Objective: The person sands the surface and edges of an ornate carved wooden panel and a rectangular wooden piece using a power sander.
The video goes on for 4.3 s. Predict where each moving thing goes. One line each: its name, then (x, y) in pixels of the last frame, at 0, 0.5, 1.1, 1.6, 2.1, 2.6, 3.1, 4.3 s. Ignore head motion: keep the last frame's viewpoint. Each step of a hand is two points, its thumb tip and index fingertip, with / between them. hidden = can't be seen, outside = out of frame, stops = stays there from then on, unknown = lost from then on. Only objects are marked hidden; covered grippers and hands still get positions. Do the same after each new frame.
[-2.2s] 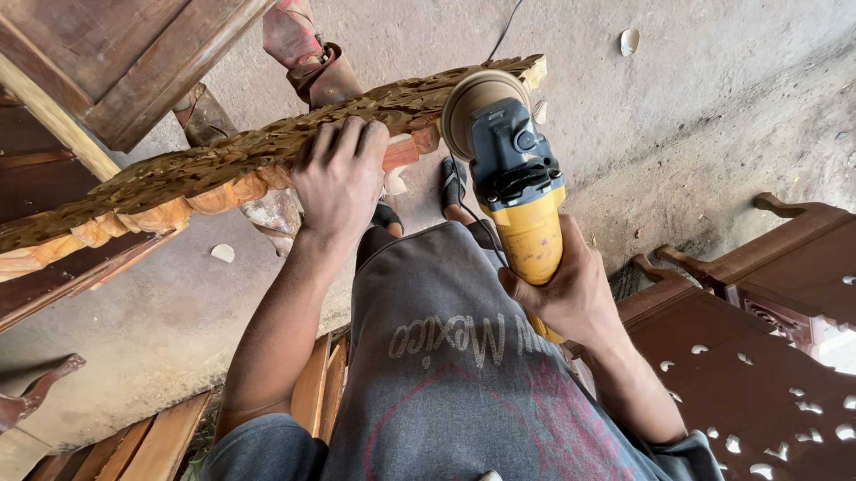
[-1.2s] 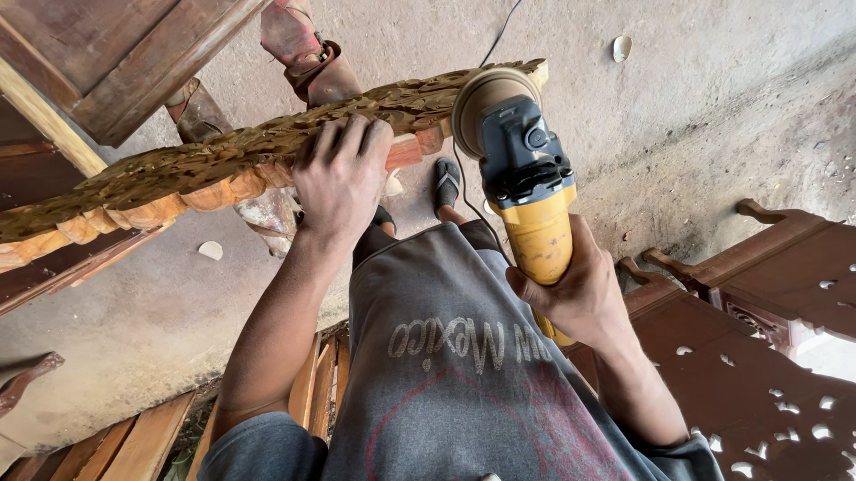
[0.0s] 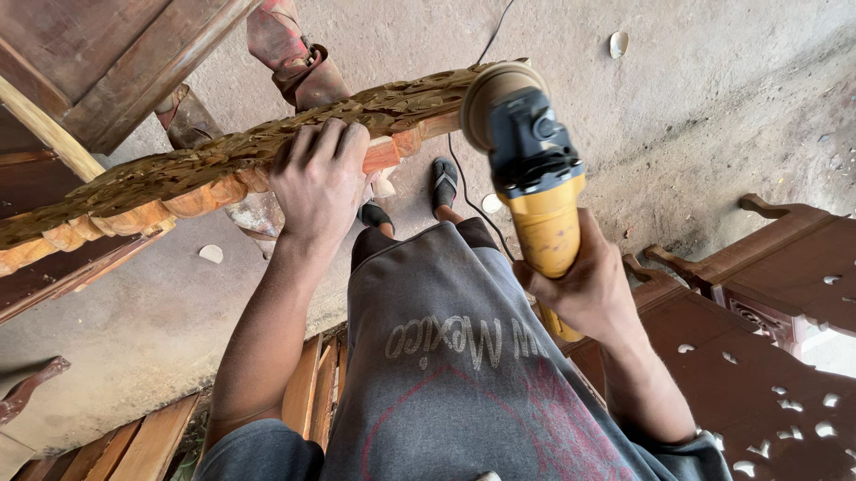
ornate carved wooden panel: (234, 162) (241, 159) (260, 151) (234, 161) (209, 175) (215, 176) (211, 177) (222, 178)
yellow and black power sander: (539, 194) (557, 188) (560, 180) (577, 174) (504, 225) (473, 243) (472, 252) (484, 237)
left hand: (366, 165)/(353, 146) (354, 149)/(351, 139) (362, 156)/(346, 134) (357, 148)/(341, 127) (355, 147)/(355, 133) (372, 153)/(368, 139) (364, 149)/(360, 143) (346, 159)/(348, 154)
right hand: (520, 266)/(548, 215) (532, 259)/(557, 211) (547, 255)/(552, 192) (546, 249)/(561, 198) (476, 302)/(513, 258) (442, 307)/(485, 281) (440, 313)/(482, 280) (465, 306)/(501, 260)

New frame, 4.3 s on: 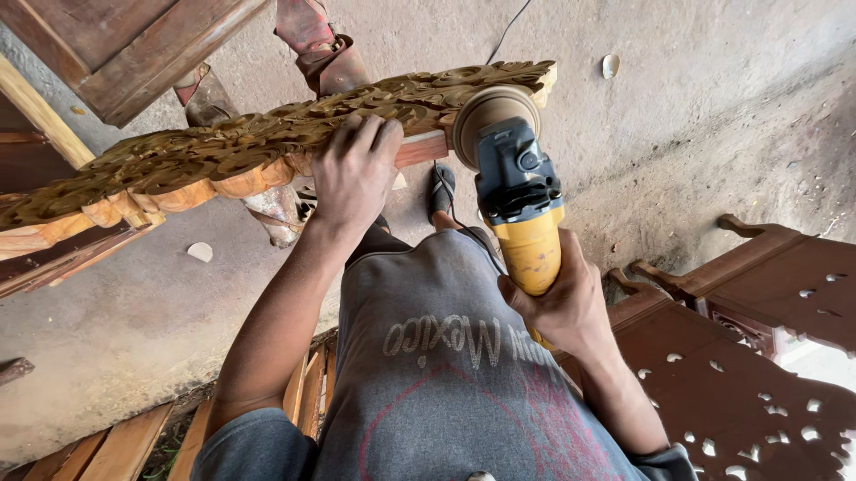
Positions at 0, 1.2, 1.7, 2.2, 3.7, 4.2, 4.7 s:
ornate carved wooden panel: (265, 144) (270, 134) (264, 139) (244, 134) (230, 82) (182, 103) (65, 155)
yellow and black power sander: (523, 214) (540, 192) (546, 186) (608, 146) (602, 203) (714, 187) (703, 137)
left hand: (386, 134)/(390, 129) (403, 157)/(386, 118) (388, 129)/(378, 95) (253, 155)/(151, 110) outside unknown
right hand: (502, 281)/(538, 237) (519, 265)/(529, 215) (527, 259)/(542, 208) (577, 226)/(578, 191) (550, 253)/(566, 230) (663, 220)/(670, 204) (653, 182)/(657, 163)

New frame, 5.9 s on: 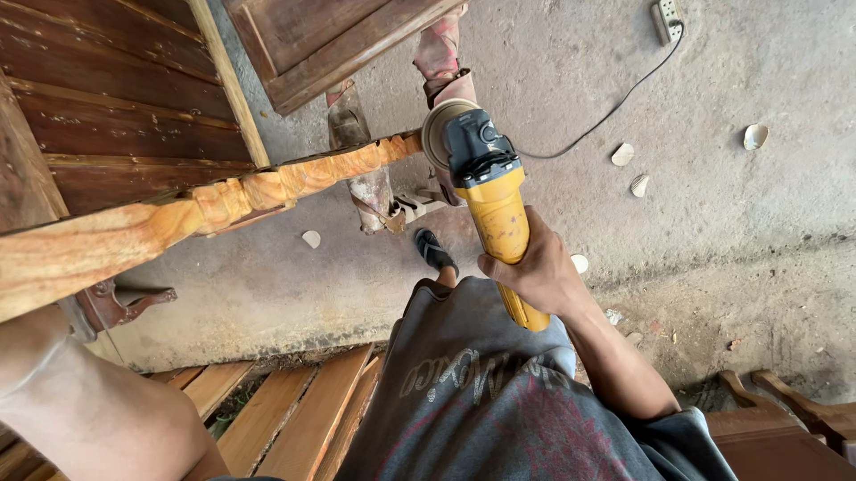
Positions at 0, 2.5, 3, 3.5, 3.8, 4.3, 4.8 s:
ornate carved wooden panel: (247, 195) (231, 133) (266, 158) (255, 168) (262, 173) (252, 151) (285, 130)
yellow and black power sander: (494, 203) (580, 246) (531, 231) (562, 242) (599, 243) (666, 258) (648, 225)
left hand: (4, 271)/(39, 287) outside (41, 190)/(54, 186) (196, 180)/(156, 148) (248, 195)/(219, 175) (271, 168)/(237, 145) (249, 166)/(204, 115)
right hand: (482, 261)/(504, 221) (526, 293)/(557, 260) (477, 283)/(514, 255) (510, 283)/(540, 264) (541, 287)/(568, 269) (599, 291)/(626, 271) (594, 270)/(616, 248)

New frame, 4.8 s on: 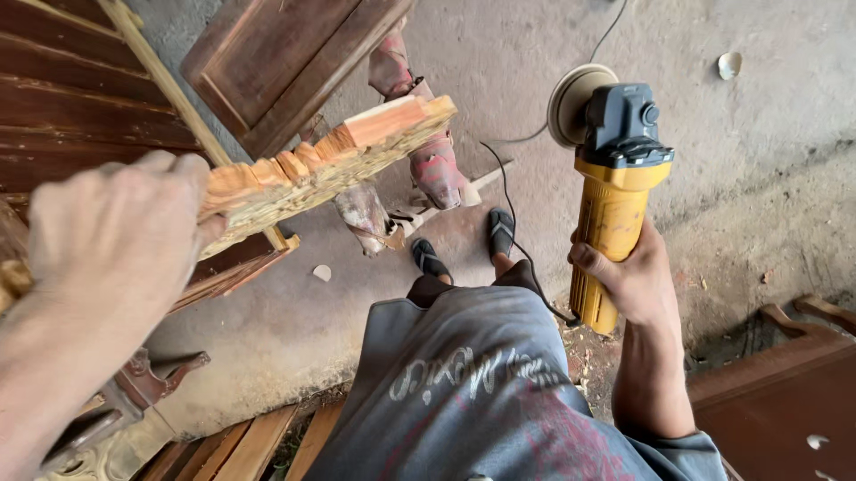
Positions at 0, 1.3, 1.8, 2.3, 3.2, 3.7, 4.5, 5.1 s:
ornate carved wooden panel: (247, 194) (222, 233) (209, 260) (218, 281) (208, 295) (210, 290) (205, 295) (215, 288)
yellow and black power sander: (615, 194) (534, 196) (495, 204) (412, 237) (416, 249) (415, 253) (403, 251) (420, 238)
left hand: (221, 236)/(169, 200) (221, 235)/(207, 224) (230, 238)/(229, 215) (258, 243)/(246, 227) (274, 260)/(259, 262) (267, 264)/(254, 266) (261, 265)/(254, 267) (259, 253)/(252, 241)
right hand: (575, 249)/(593, 222) (511, 254)/(523, 218) (475, 261)/(487, 227) (412, 301)/(428, 254) (408, 313)/(433, 266) (412, 314)/(436, 268) (403, 312)/(424, 269) (411, 304)/(426, 253)

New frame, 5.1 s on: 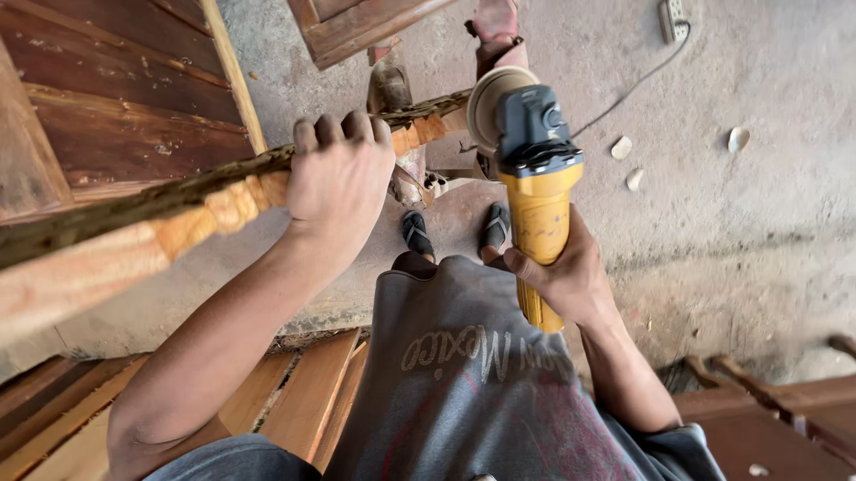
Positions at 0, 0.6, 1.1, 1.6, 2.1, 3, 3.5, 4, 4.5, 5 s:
ornate carved wooden panel: (288, 174) (281, 135) (269, 191) (262, 202) (277, 190) (288, 186) (289, 183) (284, 192) stops
yellow and black power sander: (540, 191) (539, 164) (511, 196) (516, 207) (507, 209) (513, 205) (515, 203) (492, 216) stops
left hand: (350, 152)/(346, 136) (349, 117)/(350, 99) (382, 165)/(365, 145) (384, 176)/(370, 151) (377, 149)/(368, 143) (373, 155)/(370, 142) (373, 149)/(370, 146) (376, 162)/(372, 160) (380, 164)/(369, 166) (380, 165)/(374, 157)
right hand: (509, 256)/(532, 210) (524, 230)/(538, 181) (492, 263)/(523, 221) (494, 270)/(529, 228) (490, 270)/(525, 226) (494, 270)/(517, 224) (495, 265)/(522, 223) (482, 282)/(509, 234) stops

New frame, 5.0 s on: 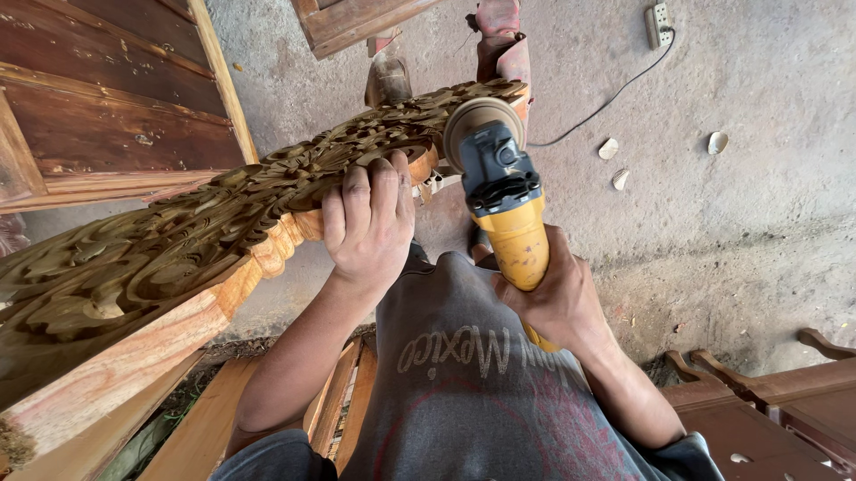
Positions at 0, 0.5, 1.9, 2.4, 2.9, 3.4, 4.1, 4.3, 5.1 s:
ornate carved wooden panel: (292, 184) (301, 184) (297, 185) (298, 184) (301, 185) (307, 176) (306, 171) (286, 157) (285, 154)
yellow and black power sander: (508, 214) (518, 214) (510, 218) (519, 210) (519, 207) (516, 208) (537, 191) (571, 173) (817, 169)
left hand: (393, 161)/(389, 153) (393, 162)/(390, 153) (386, 158)/(384, 156) (381, 158)/(381, 149) (384, 166)/(383, 149) (373, 154)/(373, 136) (374, 141)/(374, 128) (312, 149)/(339, 101) (305, 155)/(290, 150)
right hand: (496, 282)/(526, 234) (502, 280)/(525, 236) (501, 289)/(509, 230) (513, 280)/(513, 217) (518, 279)/(514, 219) (514, 277)/(513, 227) (528, 260)/(528, 204) (556, 243)/(554, 200) (761, 222)/(758, 193)

